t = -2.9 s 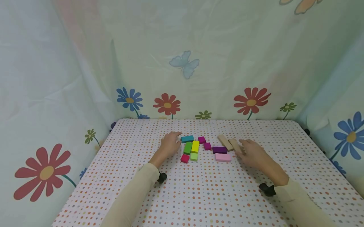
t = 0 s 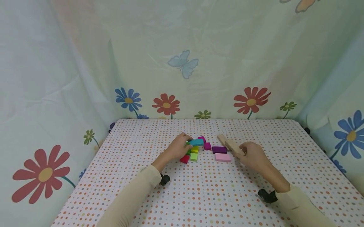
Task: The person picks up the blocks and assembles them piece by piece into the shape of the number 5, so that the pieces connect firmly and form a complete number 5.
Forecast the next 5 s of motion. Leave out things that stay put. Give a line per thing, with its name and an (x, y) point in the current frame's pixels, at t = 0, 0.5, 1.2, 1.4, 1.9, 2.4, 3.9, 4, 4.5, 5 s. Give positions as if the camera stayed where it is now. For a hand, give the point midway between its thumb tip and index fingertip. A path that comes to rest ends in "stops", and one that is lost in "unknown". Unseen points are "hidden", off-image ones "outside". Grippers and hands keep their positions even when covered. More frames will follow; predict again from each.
teal rectangular block: (197, 143) (198, 148) (200, 157) (200, 159) (200, 167) (199, 168) (201, 169) stops
long plain wooden block: (234, 148) (229, 150) (224, 157) (223, 160) (222, 169) (222, 170) (222, 169) stops
left hand: (201, 143) (203, 148) (204, 156) (204, 158) (204, 165) (203, 168) (211, 169) stops
right hand: (246, 152) (240, 154) (235, 160) (234, 164) (233, 172) (234, 173) (237, 173) (237, 173) (236, 173) (234, 171)

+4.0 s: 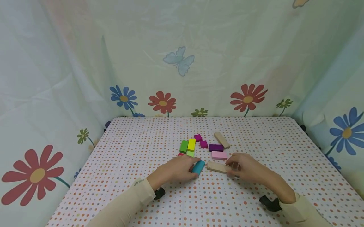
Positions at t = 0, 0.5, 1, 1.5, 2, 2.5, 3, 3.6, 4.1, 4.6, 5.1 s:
left hand: (208, 168) (208, 167) (208, 168) (208, 167) (207, 169) (207, 169) (207, 165) (198, 150) (192, 144) stops
right hand: (234, 171) (233, 171) (231, 169) (230, 166) (229, 165) (229, 165) (229, 163) (236, 153) (239, 148) (234, 146) (235, 147)

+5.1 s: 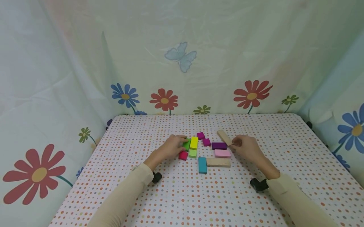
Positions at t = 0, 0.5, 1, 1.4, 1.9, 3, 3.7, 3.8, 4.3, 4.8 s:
long plain wooden block: (225, 138) (225, 138) (230, 140) (233, 141) (232, 144) (224, 172) (224, 176) stops
green rectangular block: (187, 144) (181, 143) (179, 144) (178, 145) (182, 147) (196, 175) (197, 183) (197, 184) (196, 184) (201, 183)
left hand: (196, 145) (190, 143) (189, 144) (188, 144) (192, 148) (206, 176) (207, 185) (207, 186) (205, 186) (211, 185)
right hand: (239, 145) (238, 144) (243, 145) (246, 146) (246, 148) (238, 175) (238, 179) stops

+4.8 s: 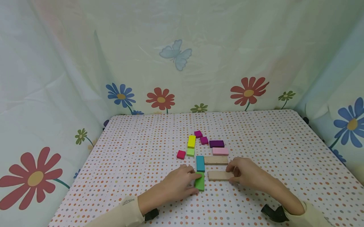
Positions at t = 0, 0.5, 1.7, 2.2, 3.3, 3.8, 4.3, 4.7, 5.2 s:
small pinkish-red square block: (181, 154) (181, 154) (181, 154) hidden (181, 155) (178, 158) (177, 172) (181, 187) (187, 196)
light pink rectangular block: (220, 151) (220, 151) (220, 151) (220, 151) (220, 152) (222, 151) (234, 154) (245, 163) (249, 177)
left hand: (209, 184) (210, 183) (210, 182) (199, 163) (188, 154) (186, 158) (185, 173) (188, 189) (194, 198)
right hand: (236, 177) (233, 180) (232, 181) (239, 161) (235, 153) (238, 155) (249, 160) (258, 167) (262, 183)

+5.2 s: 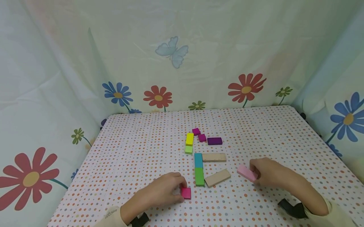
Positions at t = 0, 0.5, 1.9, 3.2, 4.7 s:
small pinkish-red square block: (186, 193) (189, 200) (197, 210) stops
light pink rectangular block: (247, 173) (247, 178) (243, 181) (238, 185) (238, 186)
left hand: (193, 195) (197, 202) (210, 184) (211, 188) (210, 187)
right hand: (260, 179) (258, 180) (250, 181) (246, 188) (246, 188)

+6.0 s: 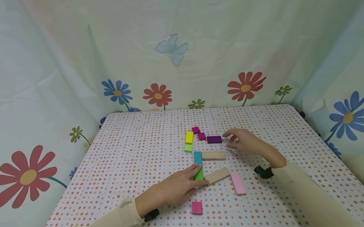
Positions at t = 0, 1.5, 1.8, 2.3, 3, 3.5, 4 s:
dark purple rectangular block: (214, 139) (223, 140) (231, 146) (244, 159) (241, 185) (230, 201) (229, 205)
right hand: (233, 142) (231, 143) (239, 148) (252, 162) (248, 190) (238, 206) (235, 196)

